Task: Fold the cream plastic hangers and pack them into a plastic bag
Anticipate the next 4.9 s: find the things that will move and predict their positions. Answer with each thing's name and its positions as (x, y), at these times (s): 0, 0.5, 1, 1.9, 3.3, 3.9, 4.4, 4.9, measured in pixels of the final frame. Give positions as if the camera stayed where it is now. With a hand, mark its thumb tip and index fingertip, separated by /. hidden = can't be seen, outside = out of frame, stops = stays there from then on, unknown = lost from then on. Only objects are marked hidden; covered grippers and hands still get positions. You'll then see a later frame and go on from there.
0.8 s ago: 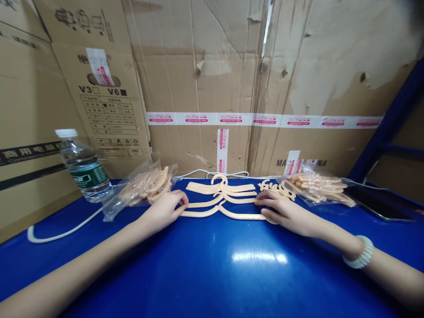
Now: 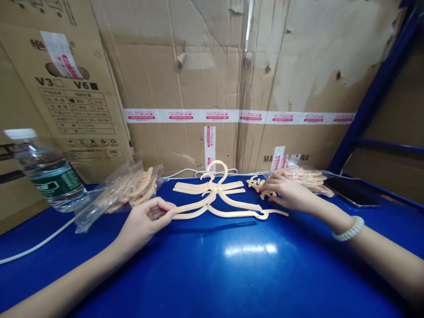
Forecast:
cream hanger extension arm: hidden (271, 189) (268, 188) (263, 189) (269, 186) (273, 182) (275, 181) (278, 181)
left hand: (177, 212)/(171, 214) (178, 208)/(169, 210) (177, 207)/(168, 210) (176, 206)/(168, 207) (174, 206)/(166, 206) (176, 208)/(168, 209) (177, 208)/(169, 209) (179, 214)/(176, 211)
right hand: (269, 196)/(259, 193) (267, 194)/(260, 190) (272, 193)/(264, 191) (263, 180)/(257, 182) (258, 196)/(263, 197) (256, 199)/(264, 202) (257, 195)/(266, 199) (254, 192)/(258, 190)

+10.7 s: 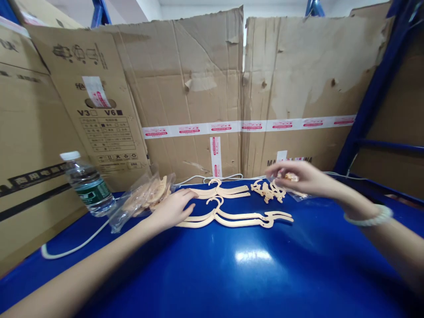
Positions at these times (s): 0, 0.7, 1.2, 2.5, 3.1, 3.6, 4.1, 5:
cream plastic hanger: (218, 193) (217, 193) (218, 193) (215, 209) stops
cream hanger extension arm: hidden hidden (279, 179) (263, 187) (263, 191) (264, 187) (266, 184) (274, 198)
left hand: (193, 204)/(198, 199) (197, 202)/(199, 201) (201, 197)/(202, 197) (197, 218)/(204, 217) (197, 216)/(204, 216) (198, 219)/(206, 217) (197, 219)/(207, 216) (192, 216)/(196, 218)
right hand: (274, 181)/(267, 175) (267, 197)/(259, 198) (275, 176)/(270, 177) (258, 204)/(260, 208) (258, 206)/(265, 209) (254, 202)/(264, 208) (256, 198)/(265, 204) (276, 202)/(272, 200)

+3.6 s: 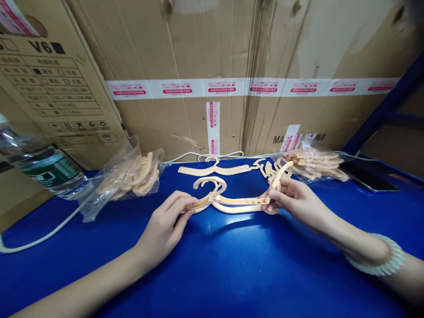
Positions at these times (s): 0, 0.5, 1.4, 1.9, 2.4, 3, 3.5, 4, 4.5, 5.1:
cream plastic hanger: (213, 197) (212, 197) (210, 197) (210, 207) (210, 209) (214, 207) stops
cream hanger extension arm: (281, 172) (288, 170) (288, 185) (283, 209) hidden hidden hidden hidden (286, 199) (286, 199)
left hand: (190, 208)/(200, 206) (190, 208)/(201, 205) (182, 206)/(189, 207) (184, 217)/(185, 221) (183, 219)/(189, 206) (187, 221)/(195, 208) (210, 251)/(214, 208) (210, 253)/(215, 208) unknown
right hand: (265, 191)/(272, 196) (269, 187)/(277, 193) (290, 189)/(282, 186) (283, 209)/(281, 210) (257, 219)/(243, 200) (260, 209)/(245, 197) (259, 209)/(247, 199) (262, 207)/(249, 197) (256, 230)/(241, 226) (255, 232)/(240, 233)

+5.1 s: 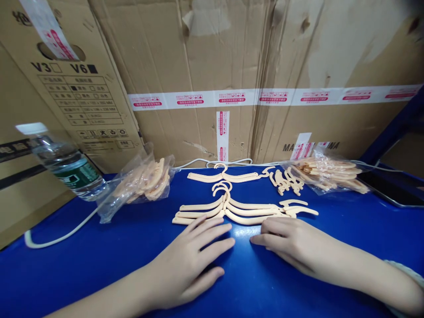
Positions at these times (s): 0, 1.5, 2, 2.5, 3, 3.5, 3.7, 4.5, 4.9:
cream plastic hanger: (223, 177) (224, 178) (220, 173) (224, 197) (219, 196) (220, 198) (220, 197) (222, 201) (225, 205)
cream hanger extension arm: hidden hidden hidden (282, 182) (297, 173) (262, 182) (276, 172) (289, 181) (282, 189)
left hand: (217, 267)/(236, 244) (208, 183)/(211, 181) (205, 181)/(204, 183) (199, 214)/(210, 208) (196, 214)/(206, 208) (197, 215)/(206, 209) (197, 215)/(206, 208) (196, 215)/(206, 209) (197, 216)/(209, 211)
right hand: (267, 244)/(250, 243) (274, 224)/(265, 228) (286, 196)/(277, 197) (286, 187)/(275, 189) (299, 175)/(294, 172) (276, 199)/(273, 198) (279, 198)/(276, 179) (279, 202)/(281, 206) (274, 204)/(280, 210)

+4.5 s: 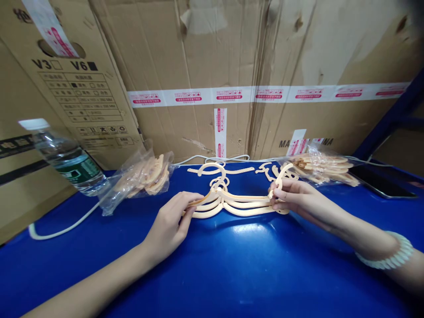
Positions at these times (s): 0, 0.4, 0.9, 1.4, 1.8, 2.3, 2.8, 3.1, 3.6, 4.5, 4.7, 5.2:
cream plastic hanger: (219, 192) (222, 196) (222, 196) (218, 187) (219, 191) (225, 215) (222, 212) (223, 212) (224, 209) stops
cream hanger extension arm: (282, 173) (275, 181) (279, 177) (288, 170) (304, 168) (299, 208) (298, 209) (298, 208) (298, 206) (295, 203) (298, 205) (298, 205)
left hand: (194, 206)/(204, 200) (196, 206)/(206, 202) (197, 209)/(209, 202) (198, 210)/(206, 201) (196, 209)/(205, 205) (197, 222)/(200, 229) (196, 221)/(199, 229) (195, 220)/(197, 228) (194, 217)/(199, 224) (195, 219)/(204, 217) (196, 218)/(205, 215) (192, 202)/(200, 200)
right hand: (272, 192)/(275, 197) (268, 195)/(274, 201) (268, 195)/(277, 201) (270, 187)/(273, 188) (299, 173)/(292, 172) (296, 210)/(298, 209) (293, 211)/(298, 211) (293, 212)/(298, 211) (293, 210)/(297, 210) (289, 203)/(293, 201) (286, 188)/(287, 189) (278, 182)/(269, 187)

